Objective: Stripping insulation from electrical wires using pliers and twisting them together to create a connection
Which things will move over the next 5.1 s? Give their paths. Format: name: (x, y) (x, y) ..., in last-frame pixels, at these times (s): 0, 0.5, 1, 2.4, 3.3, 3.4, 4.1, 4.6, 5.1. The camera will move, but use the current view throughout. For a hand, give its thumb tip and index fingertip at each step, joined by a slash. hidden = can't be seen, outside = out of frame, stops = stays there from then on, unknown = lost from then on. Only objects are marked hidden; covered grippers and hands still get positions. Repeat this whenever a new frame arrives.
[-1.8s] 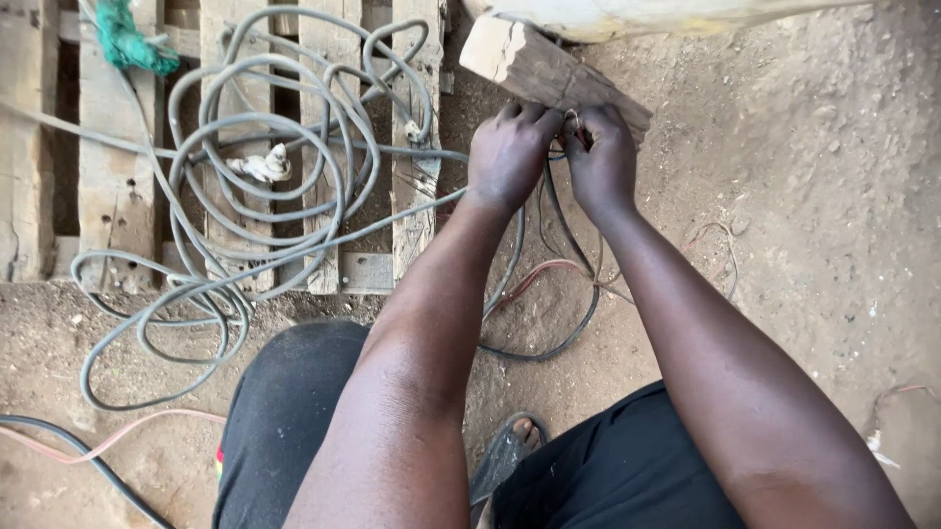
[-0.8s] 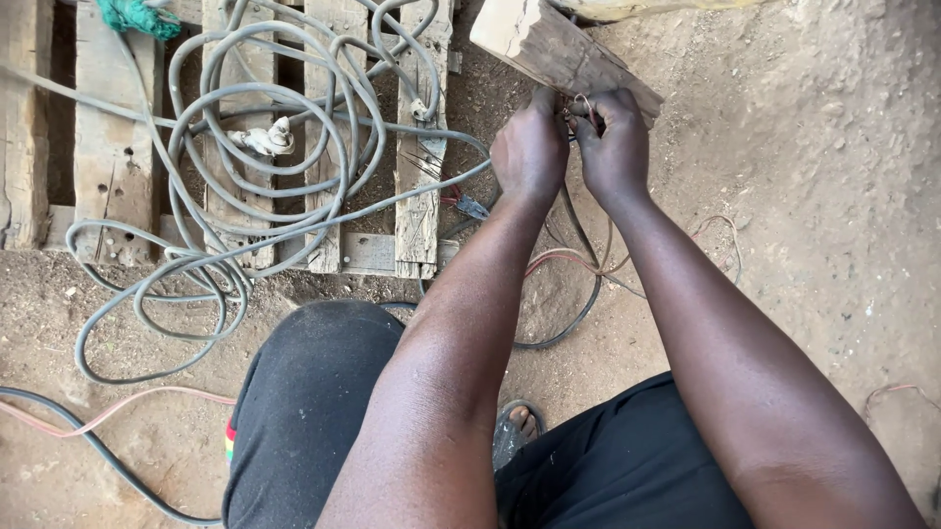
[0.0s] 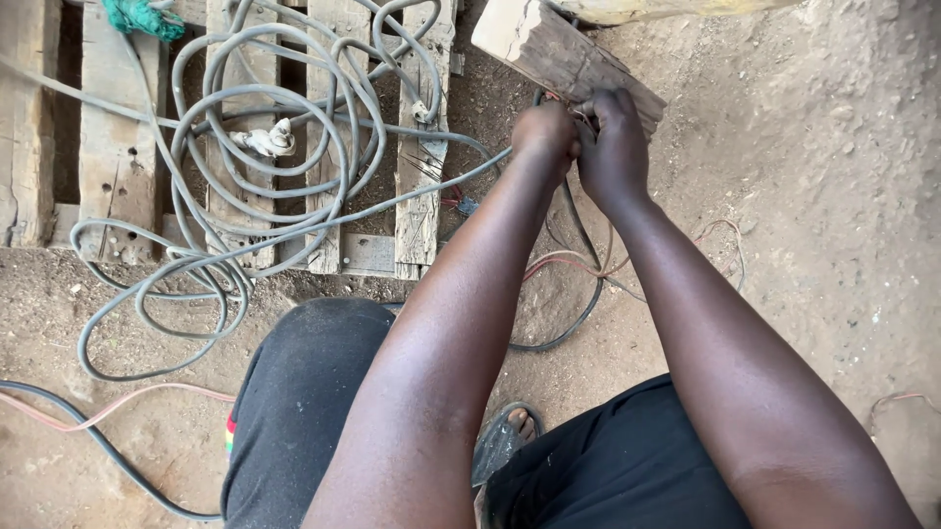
left hand: (555, 120)/(577, 132) (548, 120)/(550, 116) (558, 124)/(560, 109) (550, 130)/(556, 107) (553, 113)/(548, 108) (547, 147)/(547, 141) (554, 109)/(560, 130) (564, 115)/(569, 136) (571, 101)/(557, 125)
right hand: (588, 128)/(583, 116) (587, 128)/(579, 113) (589, 122)/(580, 114) (584, 124)/(575, 109) (578, 130)/(574, 117) (579, 136)/(575, 124) (585, 133)/(577, 124) (582, 130)/(575, 119) (606, 121)/(602, 113)

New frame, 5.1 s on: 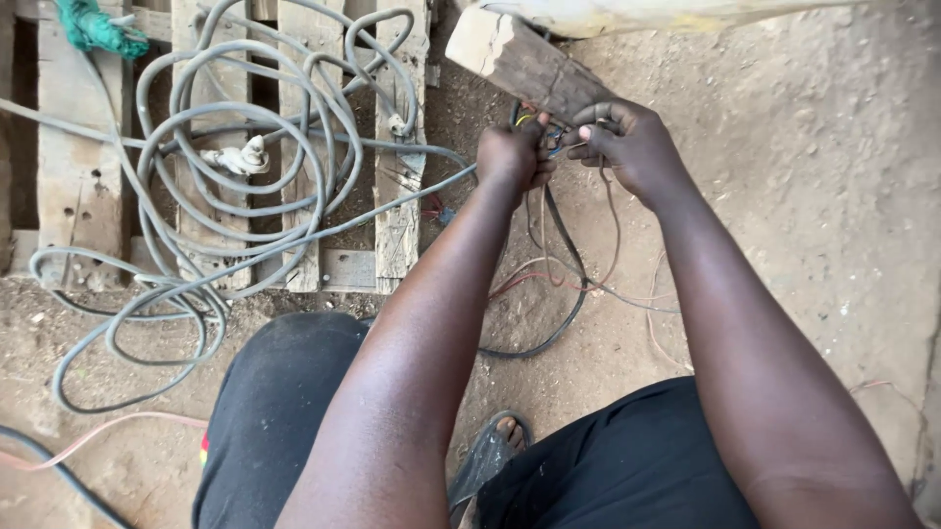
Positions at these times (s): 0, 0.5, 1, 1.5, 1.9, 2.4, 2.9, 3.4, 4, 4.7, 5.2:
thin pink electrical wire: (597, 285) (603, 285) (594, 277) (587, 272) (598, 287) (566, 293) (562, 288) (548, 270) (543, 256) (547, 258) (536, 259)
left hand: (546, 111)/(534, 136) (540, 117)/(535, 132) (539, 105)/(547, 122) (599, 132)/(602, 146) (581, 161)/(595, 176) (565, 162)/(574, 173) (574, 174)/(557, 171) (536, 155)/(534, 158) (556, 147)/(550, 139) (553, 137)/(548, 143) (551, 130)/(547, 142)
right hand: (581, 131)/(577, 123) (603, 126)/(626, 101) (633, 93)/(604, 93) (604, 97)/(575, 102) (579, 149)/(579, 147) (584, 142)/(584, 143) (580, 153)/(572, 136) (562, 133)/(558, 141) (555, 135)/(553, 140) (562, 151)/(566, 142) (558, 142)/(561, 139)

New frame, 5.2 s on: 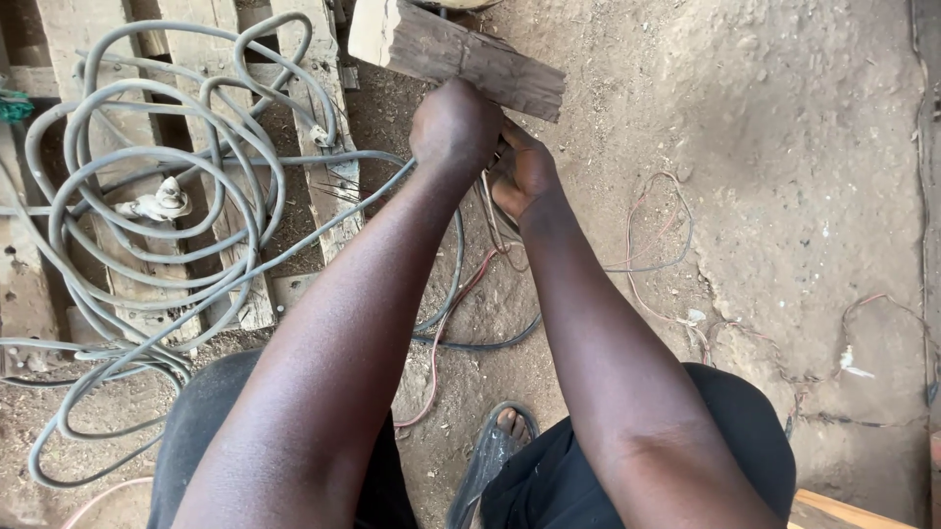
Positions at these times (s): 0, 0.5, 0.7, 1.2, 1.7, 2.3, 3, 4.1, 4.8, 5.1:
left hand: (479, 111)/(479, 125) (484, 121)/(480, 128) (476, 123)/(480, 129) (485, 128)/(481, 131) (480, 133)/(483, 117) (478, 122)/(482, 115) (475, 130)/(480, 116) (494, 155)/(499, 153) (494, 164)/(496, 161) (487, 122)/(487, 110)
right hand: (496, 122)/(498, 118) (493, 128)/(486, 110) (495, 128)/(485, 115) (493, 121)/(485, 111) (489, 126)/(493, 126) (506, 125)/(508, 133) (499, 123)/(504, 132) (500, 130)/(504, 129) (518, 107)/(501, 114) (497, 136)/(500, 127)

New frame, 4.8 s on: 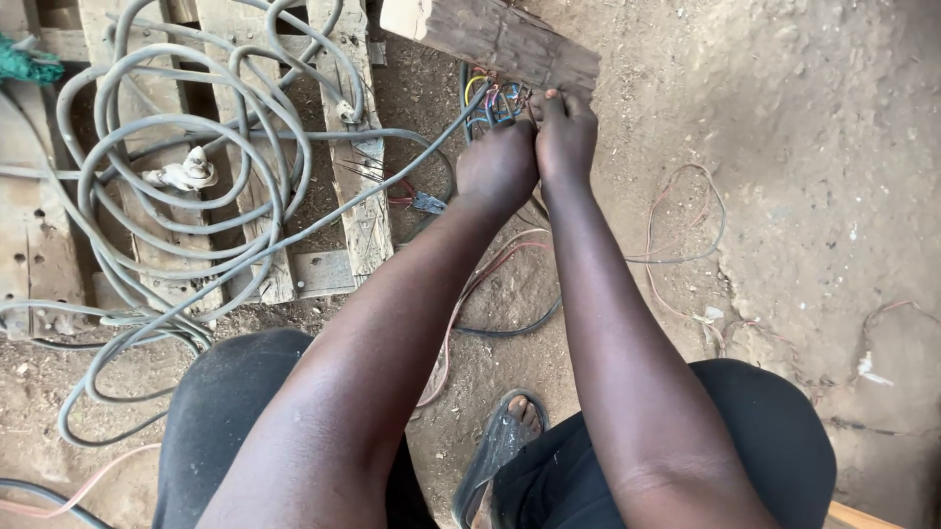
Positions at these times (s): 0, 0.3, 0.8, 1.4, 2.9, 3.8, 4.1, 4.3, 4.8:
thin pink electrical wire: (526, 235) (532, 236) (539, 236) (541, 235) (526, 229) (508, 236) (509, 234) (511, 233) (501, 237)
left hand: (523, 149)/(525, 145) (520, 104)/(521, 92) (522, 106)/(529, 103) (518, 104)/(532, 96) (527, 68)/(517, 84) (527, 74)/(509, 88) (514, 75)/(505, 92) (522, 63)/(512, 85) (512, 130)/(506, 140)
right hand: (551, 91)/(533, 97) (528, 120)/(531, 110) (529, 130)/(532, 115) (549, 114)/(547, 110) (527, 104)/(529, 113) (528, 87)/(530, 120) (531, 104)/(532, 116) (532, 101)/(530, 113) (533, 110)/(529, 110)

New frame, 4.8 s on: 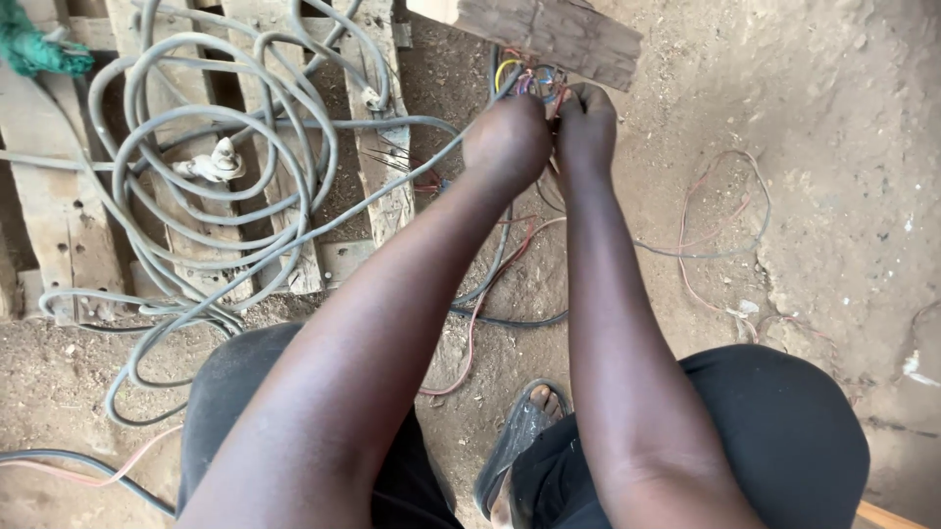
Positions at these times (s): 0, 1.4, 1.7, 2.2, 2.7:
right hand: (566, 99)/(562, 98) (560, 95)/(568, 87) (567, 94)/(576, 83) (569, 98)/(570, 92) (551, 72)/(566, 78)

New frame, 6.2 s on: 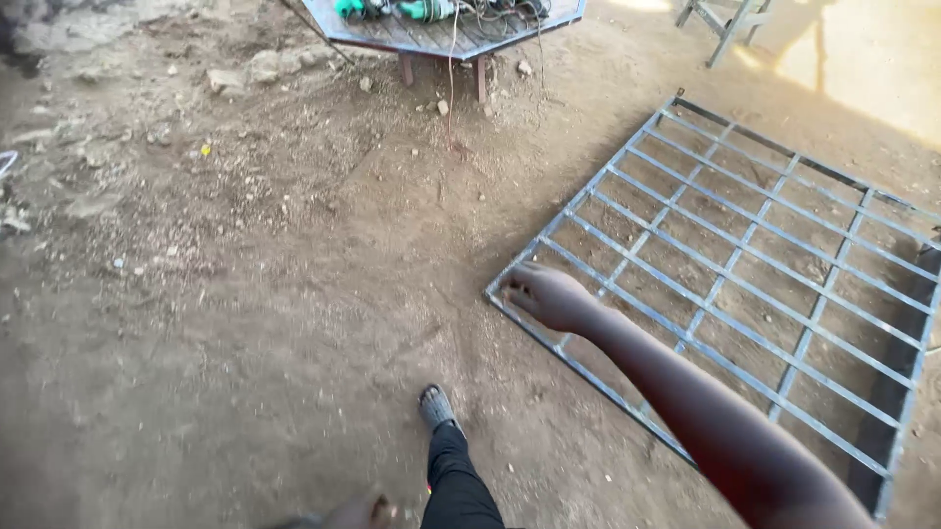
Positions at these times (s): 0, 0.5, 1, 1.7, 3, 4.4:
pink power tool cord: (451, 59) (451, 59) (451, 59) (451, 59) hidden (505, 25)
left hand: (389, 478)/(382, 484) (349, 271)/(347, 279) (333, 222)/(336, 232) (336, 73)/(331, 88) outside outside
right hand: (509, 301)/(510, 293) (543, 328)/(545, 339) (480, 132)/(485, 137) (445, 30)/(448, 39) unknown

